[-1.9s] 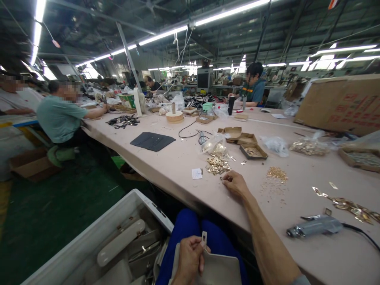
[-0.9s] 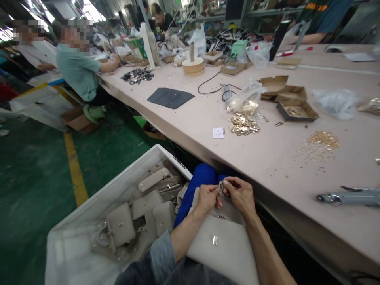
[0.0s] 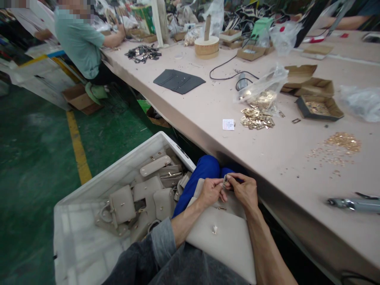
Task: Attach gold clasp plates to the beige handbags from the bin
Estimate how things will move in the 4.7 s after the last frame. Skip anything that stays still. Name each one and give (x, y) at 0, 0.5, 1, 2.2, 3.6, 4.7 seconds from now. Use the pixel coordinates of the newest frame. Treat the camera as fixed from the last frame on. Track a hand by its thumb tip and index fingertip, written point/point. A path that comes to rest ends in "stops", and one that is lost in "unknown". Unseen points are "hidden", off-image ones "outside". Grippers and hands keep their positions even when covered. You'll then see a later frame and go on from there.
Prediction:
beige handbag: (218, 231) (218, 231) (218, 231) (217, 231) (235, 211) (233, 208)
gray electric screwdriver: (360, 204) (360, 204) (360, 204) (360, 204) (376, 204) outside
right hand: (227, 175)/(227, 175) (227, 176)/(226, 176) (227, 177)/(226, 176) (228, 179)/(223, 176) outside outside

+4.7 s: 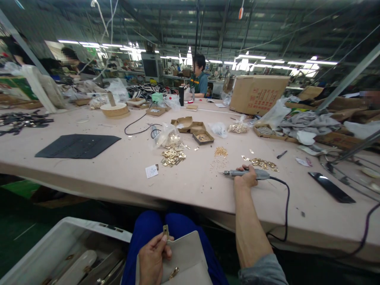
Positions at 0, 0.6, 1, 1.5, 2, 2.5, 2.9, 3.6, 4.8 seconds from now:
beige handbag: (182, 264) (182, 265) (181, 265) (182, 266) (179, 272) outside outside outside hidden
gold clasp plate: (166, 230) (166, 231) (165, 231) (166, 230) (165, 233) (169, 237) (168, 240) (167, 243) hidden
gray electric screwdriver: (247, 173) (247, 173) (247, 173) (247, 173) (248, 177) (206, 216) (194, 219) (180, 225) hidden
left hand: (169, 234)/(171, 236) (169, 234)/(172, 237) (169, 234)/(172, 237) (169, 234)/(172, 237) (169, 234)/(172, 237) (170, 240)/(174, 245) (169, 243)/(174, 249) (170, 247)/(175, 255) unknown
right hand: (250, 164)/(251, 171) (249, 165)/(251, 171) (250, 165)/(252, 172) (248, 164)/(250, 171) (250, 166)/(251, 171) (194, 205)/(197, 205) (180, 211)/(182, 214) (160, 230)/(166, 224) unknown

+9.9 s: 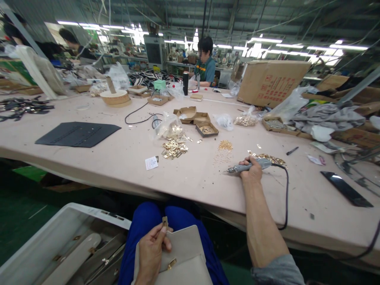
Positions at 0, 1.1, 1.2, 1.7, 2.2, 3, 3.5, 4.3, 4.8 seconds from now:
beige handbag: (178, 258) (178, 259) (178, 260) (178, 259) (178, 260) outside outside stops
gray electric screwdriver: (251, 165) (248, 165) (248, 165) (248, 166) (249, 166) (249, 174) (185, 216) (174, 222) (171, 222)
left hand: (168, 225)/(170, 225) (168, 224)/(170, 225) (168, 225)/(170, 225) (168, 225)/(169, 224) (168, 225)/(170, 225) (168, 225)/(173, 227) (167, 229)/(173, 230) (167, 232)/(172, 228) (167, 233)/(172, 226)
right hand: (248, 156)/(252, 159) (246, 154)/(249, 159) (246, 155)/(249, 159) (247, 155)/(250, 160) (247, 155)/(250, 160) (239, 166)/(243, 169) (169, 208)/(175, 208) (158, 216)/(164, 214) (156, 220)/(161, 214)

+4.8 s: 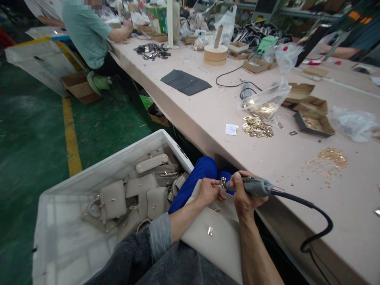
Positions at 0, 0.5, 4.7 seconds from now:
gray electric screwdriver: (251, 185) (242, 183) (323, 211)
right hand: (237, 174)/(240, 173) (224, 174)/(226, 174) unknown

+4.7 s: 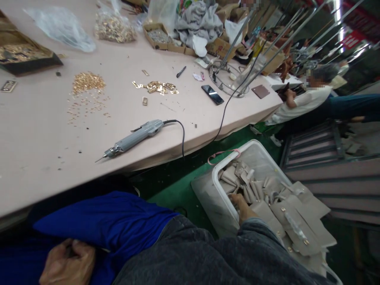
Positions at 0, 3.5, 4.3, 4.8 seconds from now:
beige handbag: hidden hidden (45, 279) outside

